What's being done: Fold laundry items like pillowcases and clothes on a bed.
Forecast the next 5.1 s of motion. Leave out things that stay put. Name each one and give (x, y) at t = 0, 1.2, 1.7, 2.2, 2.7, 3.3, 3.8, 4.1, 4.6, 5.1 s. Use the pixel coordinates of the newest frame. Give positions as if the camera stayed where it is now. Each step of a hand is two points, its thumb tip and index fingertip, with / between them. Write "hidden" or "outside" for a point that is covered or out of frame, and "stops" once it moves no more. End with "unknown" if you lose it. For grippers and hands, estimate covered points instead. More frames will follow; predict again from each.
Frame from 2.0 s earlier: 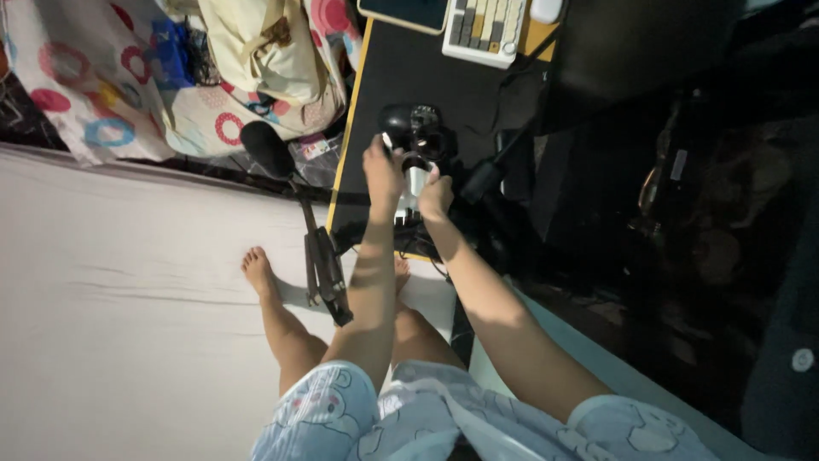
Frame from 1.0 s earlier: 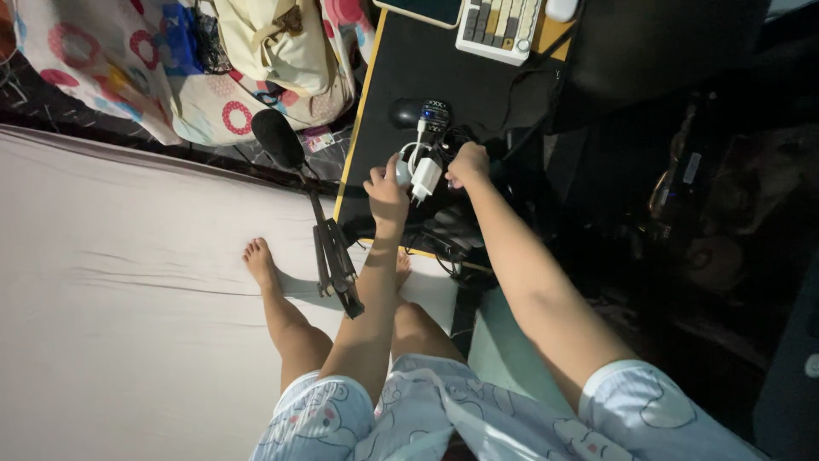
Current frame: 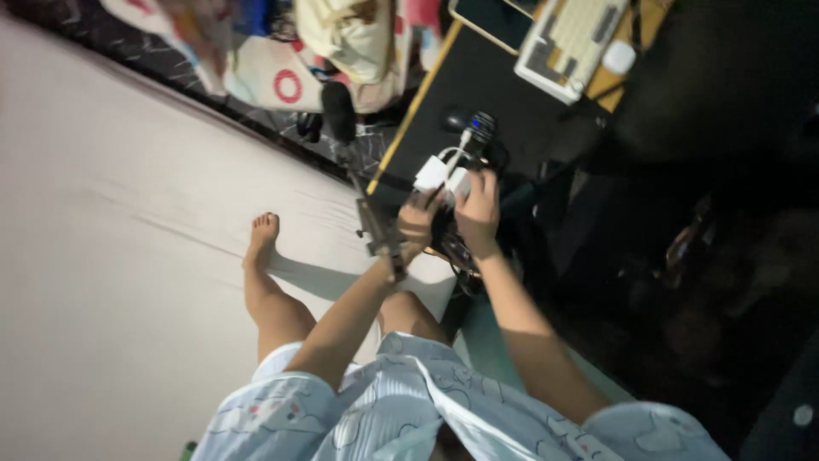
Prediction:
purple cloth: hidden outside outside outside outside (2, 121) outside outside stops
white chargers with cable: (443, 177) hidden hidden hidden hidden hidden hidden hidden hidden (278, 96)
left hand: (433, 211)/(444, 190) (53, 294)/(18, 290) outside outside outside outside outside outside outside outside
right hand: (459, 191)/(468, 172) (96, 241)/(88, 211) outside outside outside outside outside outside outside outside

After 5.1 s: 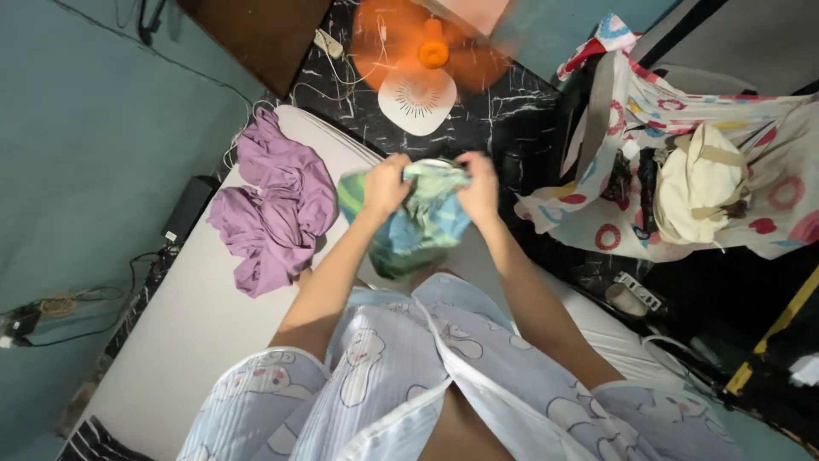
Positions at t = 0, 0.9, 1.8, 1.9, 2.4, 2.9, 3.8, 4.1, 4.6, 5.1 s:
green leaf-print pillowcase: (412, 214) (459, 188) (466, 218) (462, 208) (472, 207) (475, 208) (433, 229) (453, 215) (494, 180) (468, 233)
left hand: (409, 181)/(413, 169) (371, 188)/(372, 186) (384, 184)/(390, 167) (383, 175)/(397, 160) (386, 174)/(395, 168) (403, 177)/(384, 147) (451, 202)/(439, 178) (454, 187)/(445, 180) (379, 182)/(372, 179) (366, 190)/(357, 185)
right hand: (458, 179)/(461, 161) (555, 173)/(549, 169) (562, 170)/(561, 166) (572, 155)/(575, 154) (576, 151)/(573, 140) (579, 178)/(577, 160) (462, 185)/(461, 178) (470, 164)/(466, 158) (625, 146)/(635, 141) (627, 193)/(626, 191)

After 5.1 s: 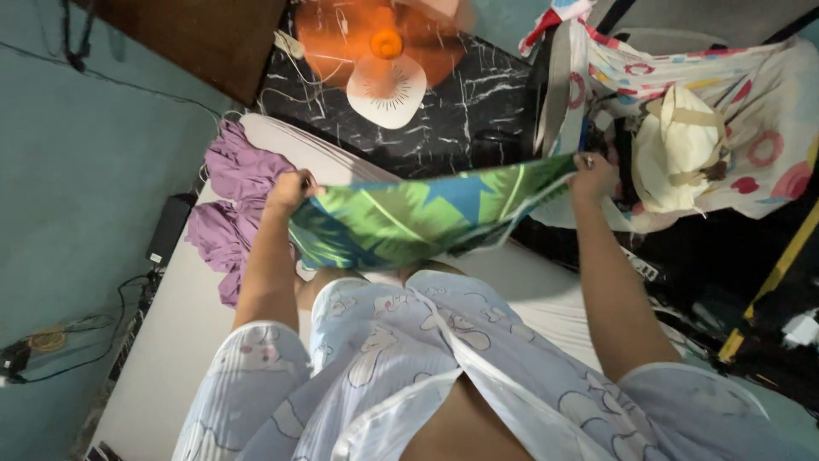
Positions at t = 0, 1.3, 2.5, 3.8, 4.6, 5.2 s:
green leaf-print pillowcase: (429, 215) (411, 182) (473, 190) (413, 198) (428, 183) (446, 185)
left hand: (318, 183)/(309, 178) (387, 165)/(388, 146) (386, 189)/(380, 190) (414, 164)/(409, 154) (367, 168)/(354, 157) (365, 158)/(350, 134)
right hand: (582, 156)/(581, 155) (429, 138)/(430, 135) (538, 99)/(549, 89) (438, 144)/(432, 138) (503, 111)/(506, 117) (541, 88)/(544, 94)

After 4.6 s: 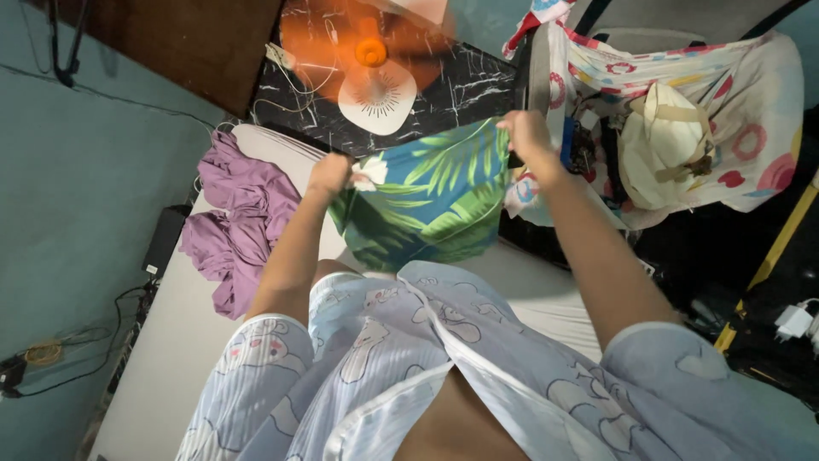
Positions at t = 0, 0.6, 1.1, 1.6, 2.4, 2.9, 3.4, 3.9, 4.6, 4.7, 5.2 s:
green leaf-print pillowcase: (425, 195) (443, 196) (439, 202) (440, 210) (467, 184) (449, 195) (425, 183) (391, 191) (341, 218) (367, 215) (396, 178)
left hand: (365, 182)/(351, 171) (362, 172)/(346, 149) (347, 217)/(333, 201) (368, 188)/(380, 188) (384, 193)/(389, 199) (362, 171)/(367, 177) (334, 171)/(328, 174) (364, 171)/(362, 162) (273, 182)/(271, 190) (270, 180)/(261, 190) (297, 153)/(292, 162)
right hand: (498, 122)/(501, 128) (534, 98)/(537, 104) (515, 133)/(520, 126) (529, 111)/(505, 118) (540, 119)/(525, 125) (544, 152)/(538, 155) (539, 140)/(535, 149) (463, 172)/(457, 186) (446, 179)/(461, 189) (458, 151)/(472, 162) (478, 130)/(483, 123)

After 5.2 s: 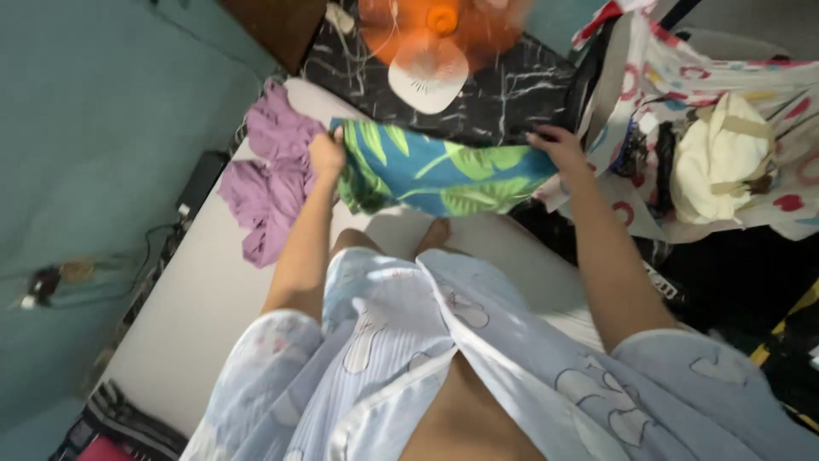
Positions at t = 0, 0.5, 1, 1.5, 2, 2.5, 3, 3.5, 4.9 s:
green leaf-print pillowcase: (438, 170) (459, 161) (425, 187) (472, 187) (448, 199) (456, 233) (472, 294) (480, 235) (441, 222)
left hand: (344, 130)/(337, 138) (398, 120)/(397, 119) (414, 181)/(408, 168) (400, 203)/(398, 193) (393, 182)/(386, 181) (379, 222)/(381, 214) (401, 271)/(409, 261) (407, 240)/(407, 230) (387, 207)/(403, 190)
right hand: (530, 136)/(536, 129) (566, 146)/(584, 140) (452, 152)/(442, 142) (481, 145)/(492, 135) (515, 180)/(526, 173) (519, 252)/(524, 242) (545, 296)/(553, 290) (495, 164)/(502, 152) (383, 248)/(392, 231)

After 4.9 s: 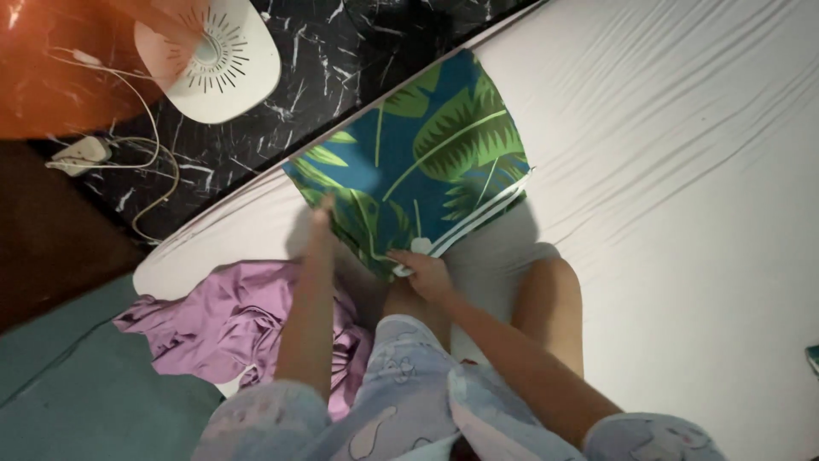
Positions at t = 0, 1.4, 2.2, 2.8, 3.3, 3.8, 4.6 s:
green leaf-print pillowcase: (412, 160) (431, 159) (444, 193) (426, 192) (413, 188) (410, 206) (372, 222)
left hand: (354, 231)/(338, 196) (417, 201)/(402, 195) (427, 187)/(422, 165) (389, 224)/(401, 213) (395, 220)/(385, 233) (381, 224)/(356, 227) (327, 241)/(342, 233)
right hand: (410, 269)/(390, 246) (464, 220)/(464, 221) (490, 237)/(489, 228) (404, 201)/(423, 155) (466, 174)/(474, 169) (459, 189)/(457, 189) (414, 195)/(407, 202)

